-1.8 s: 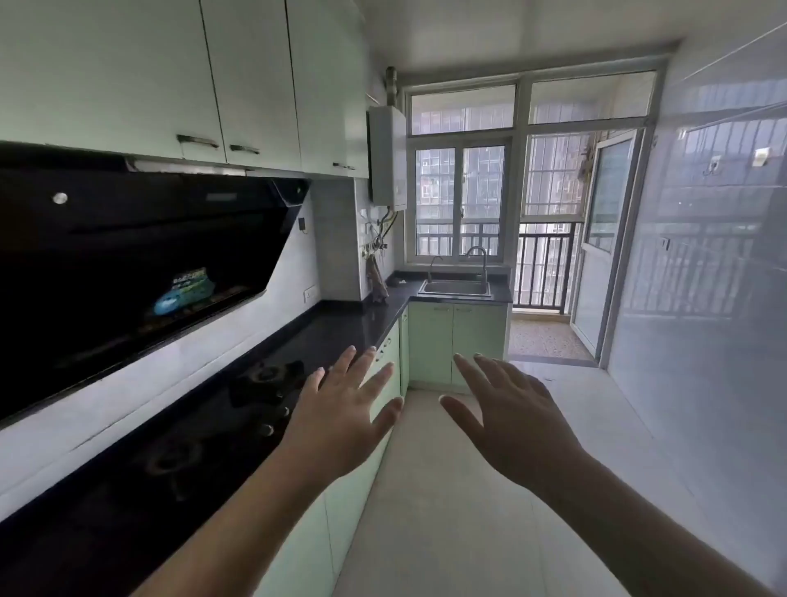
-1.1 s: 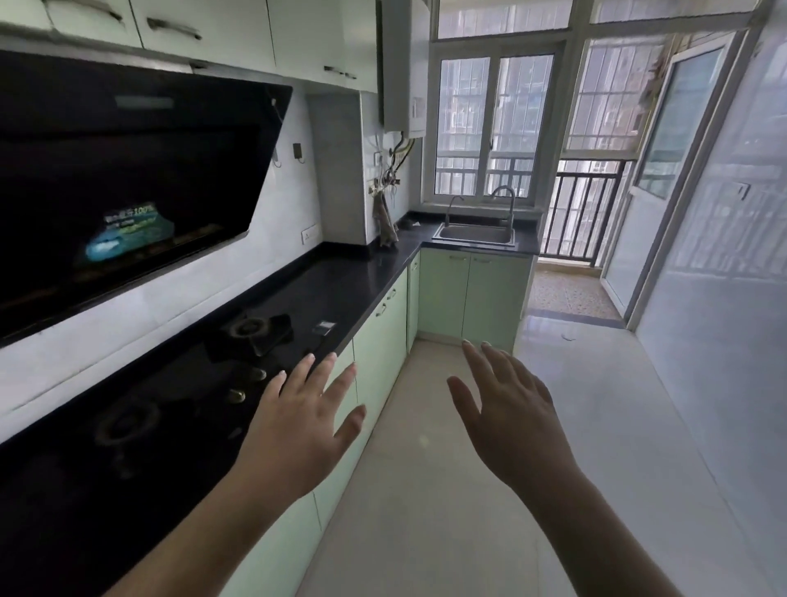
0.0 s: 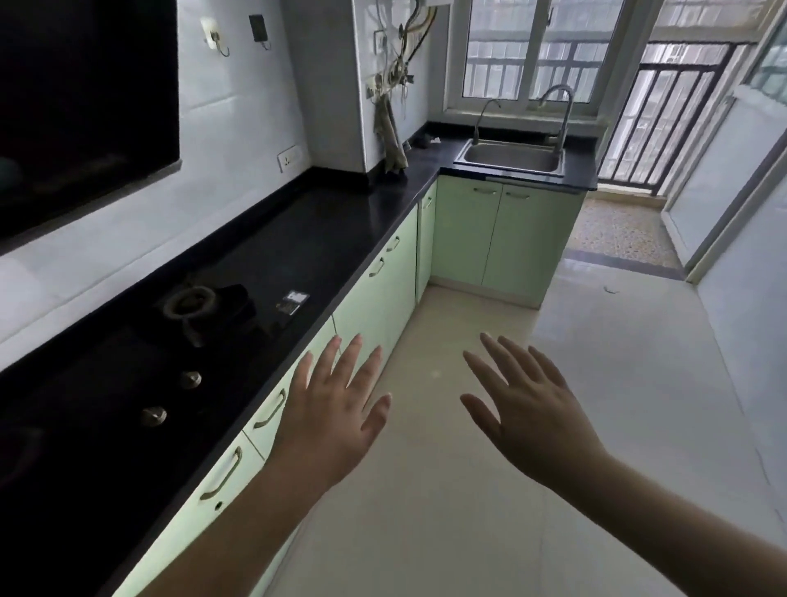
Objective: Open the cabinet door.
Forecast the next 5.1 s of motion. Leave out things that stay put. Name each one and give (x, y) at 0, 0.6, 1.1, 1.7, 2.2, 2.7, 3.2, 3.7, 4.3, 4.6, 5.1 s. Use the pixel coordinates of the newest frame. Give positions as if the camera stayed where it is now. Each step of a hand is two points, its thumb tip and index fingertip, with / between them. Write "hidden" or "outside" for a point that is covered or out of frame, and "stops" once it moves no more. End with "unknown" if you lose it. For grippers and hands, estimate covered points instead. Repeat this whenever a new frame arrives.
pale green cabinet door, left-hinged: (197, 523) (197, 523) (197, 523) (197, 523) (197, 523) (209, 529) (218, 570) outside outside outside outside
pale green cabinet door, right-hinged: (280, 406) (280, 406) (280, 406) (280, 406) (280, 406) (296, 377) (324, 384) (353, 384) (385, 365) (383, 363) (377, 366)
left hand: (386, 391)/(378, 341) (255, 373)/(235, 346) (242, 431)/(210, 405) (278, 460)/(250, 450) (262, 466)/(231, 457) (268, 473)/(245, 472) (300, 494)/(284, 515) (294, 526)/(303, 560) (296, 546)/(290, 554) (300, 556)/(292, 567) outside
right hand: (465, 390)/(467, 347) (304, 316)/(307, 291) (266, 378)/(261, 356) (286, 425)/(266, 408) (273, 435)/(265, 415) (282, 440)/(281, 422) (323, 434)/(343, 429) (380, 416)/(368, 386) (433, 375)/(420, 364) (429, 371)/(415, 363) (398, 434)/(378, 425)

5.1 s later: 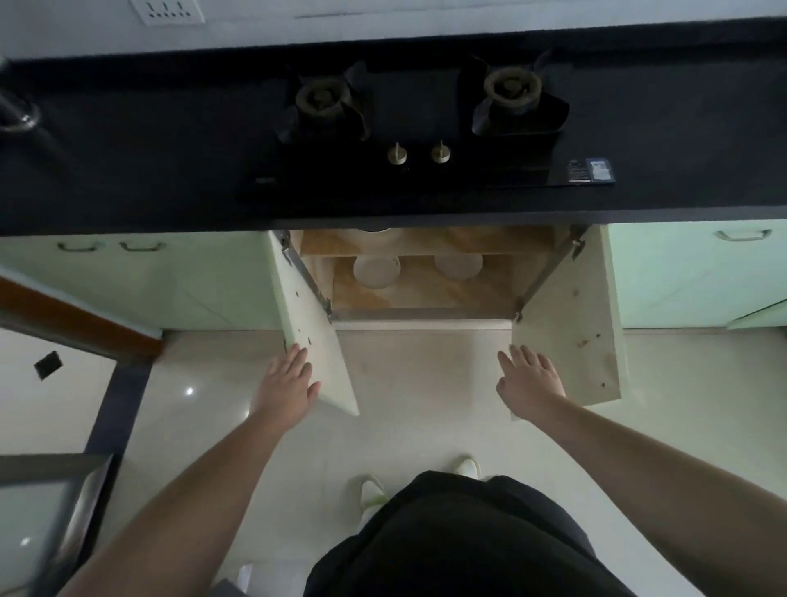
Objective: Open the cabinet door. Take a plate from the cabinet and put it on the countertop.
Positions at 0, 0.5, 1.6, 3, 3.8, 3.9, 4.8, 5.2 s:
smaller white plate with cartoon animal rim: hidden (453, 231) (453, 231) hidden (474, 200) (473, 199) (470, 218) (474, 254)
left hand: (312, 388)/(299, 379) (247, 401)/(237, 381) (341, 325)/(335, 303) (455, 249)/(448, 234) (447, 200)/(437, 191) (447, 198)/(441, 197) (440, 221)/(444, 220) (444, 256)/(449, 250)
right hand: (501, 376)/(501, 350) (407, 379)/(417, 347) (449, 352)/(471, 322) (486, 244)/(495, 225) (502, 209)/(512, 207) (503, 209)/(507, 212) (501, 232)/(501, 224) (507, 265)/(507, 255)

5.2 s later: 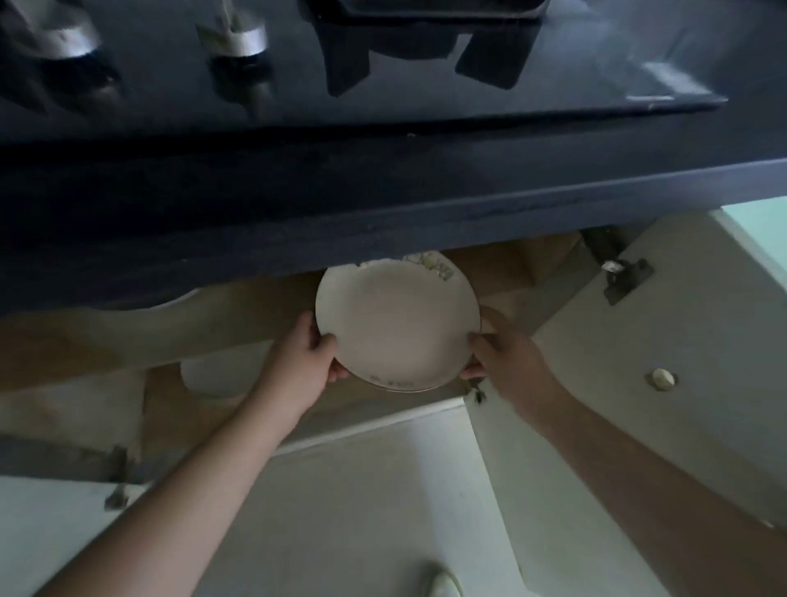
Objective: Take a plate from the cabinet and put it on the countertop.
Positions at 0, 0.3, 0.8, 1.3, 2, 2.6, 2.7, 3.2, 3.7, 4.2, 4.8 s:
smaller white plate with cartoon animal rim: (398, 318) (419, 386) outside hidden hidden hidden hidden hidden hidden hidden outside
left hand: (331, 334)/(341, 319) (333, 425)/(344, 401) outside unknown
right hand: (470, 330)/(464, 308) (500, 411)/(496, 375) outside unknown

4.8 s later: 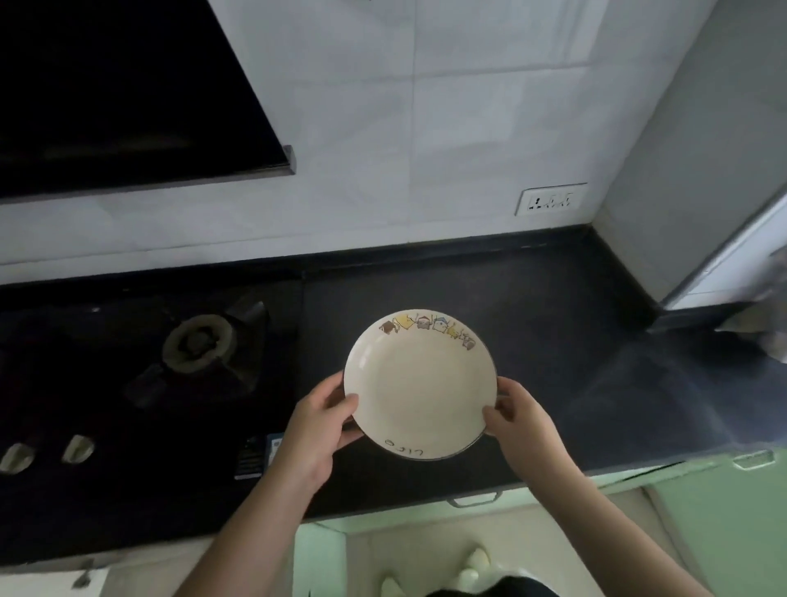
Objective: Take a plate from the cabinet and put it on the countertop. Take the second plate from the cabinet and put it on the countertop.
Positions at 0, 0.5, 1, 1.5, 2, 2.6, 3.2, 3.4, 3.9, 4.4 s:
smaller white plate with cartoon animal rim: (421, 384) (394, 349) (385, 348) (381, 349) (381, 348) stops
left hand: (356, 395)/(356, 369) (351, 367)/(335, 349) (346, 365)/(331, 349) (341, 364)/(327, 350) (341, 362)/(323, 351) (343, 402)/(348, 393) (353, 495)/(345, 463) (357, 534)/(341, 496) outside outside
right hand: (482, 407)/(483, 380) (441, 357)/(443, 338) (426, 356)/(428, 341) (422, 356)/(424, 341) (424, 349)/(432, 341) (443, 390)/(435, 387) (439, 475)/(434, 465) (464, 503)/(459, 473) outside outside

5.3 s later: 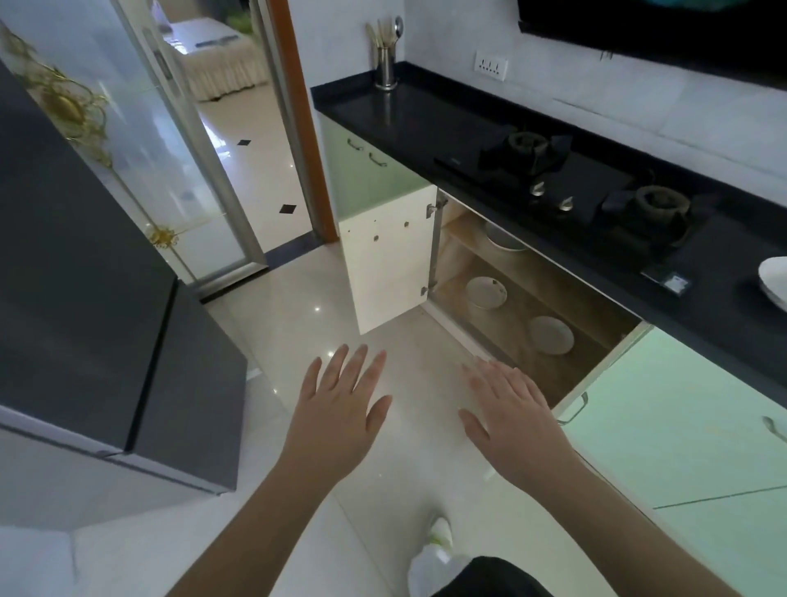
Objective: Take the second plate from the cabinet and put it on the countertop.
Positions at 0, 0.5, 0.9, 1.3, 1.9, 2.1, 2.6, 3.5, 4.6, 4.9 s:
left hand: (385, 396)/(376, 363) (390, 283)/(386, 260) (380, 243)/(378, 219) (355, 197)/(364, 187) (415, 185)/(428, 180) (433, 192)/(440, 189) (447, 226)/(452, 224) (487, 240)/(490, 227) (490, 226)/(492, 224) (485, 229)/(488, 228)
right hand: (461, 406)/(461, 363) (436, 297)/(443, 274) (427, 256)/(440, 239) (394, 212)/(414, 198) (438, 216)/(458, 203) (447, 212)/(464, 205) (458, 238)/(474, 230) (497, 254)/(510, 247) (528, 250)/(533, 249) (526, 254)/(525, 253)

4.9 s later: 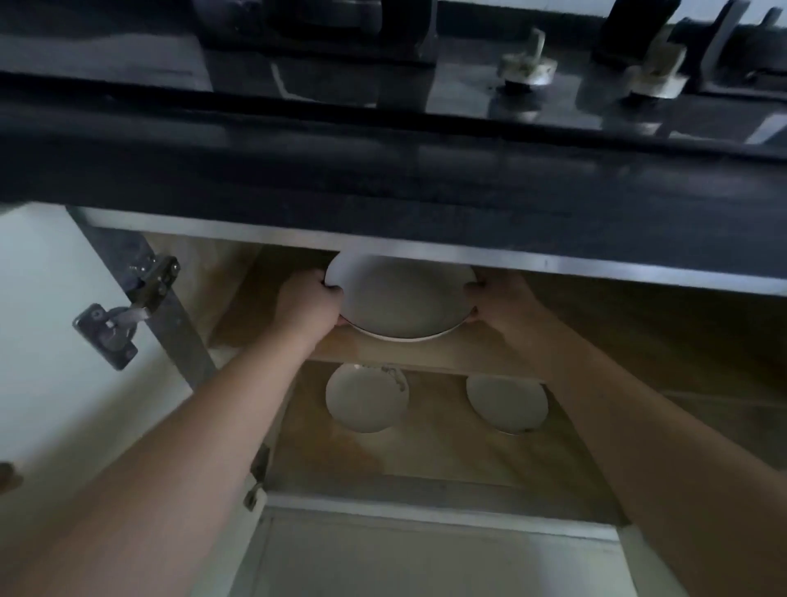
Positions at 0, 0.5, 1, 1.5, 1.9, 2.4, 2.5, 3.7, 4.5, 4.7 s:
larger white plate with cartoon squares rim: (401, 292) (416, 344) (391, 543) hidden hidden hidden hidden hidden hidden hidden
left hand: (333, 283)/(336, 277) (321, 349)/(332, 352) (148, 596)/(182, 586) unknown
right hand: (471, 292)/(465, 293) (502, 334)/(499, 347) (575, 517)/(565, 518) unknown

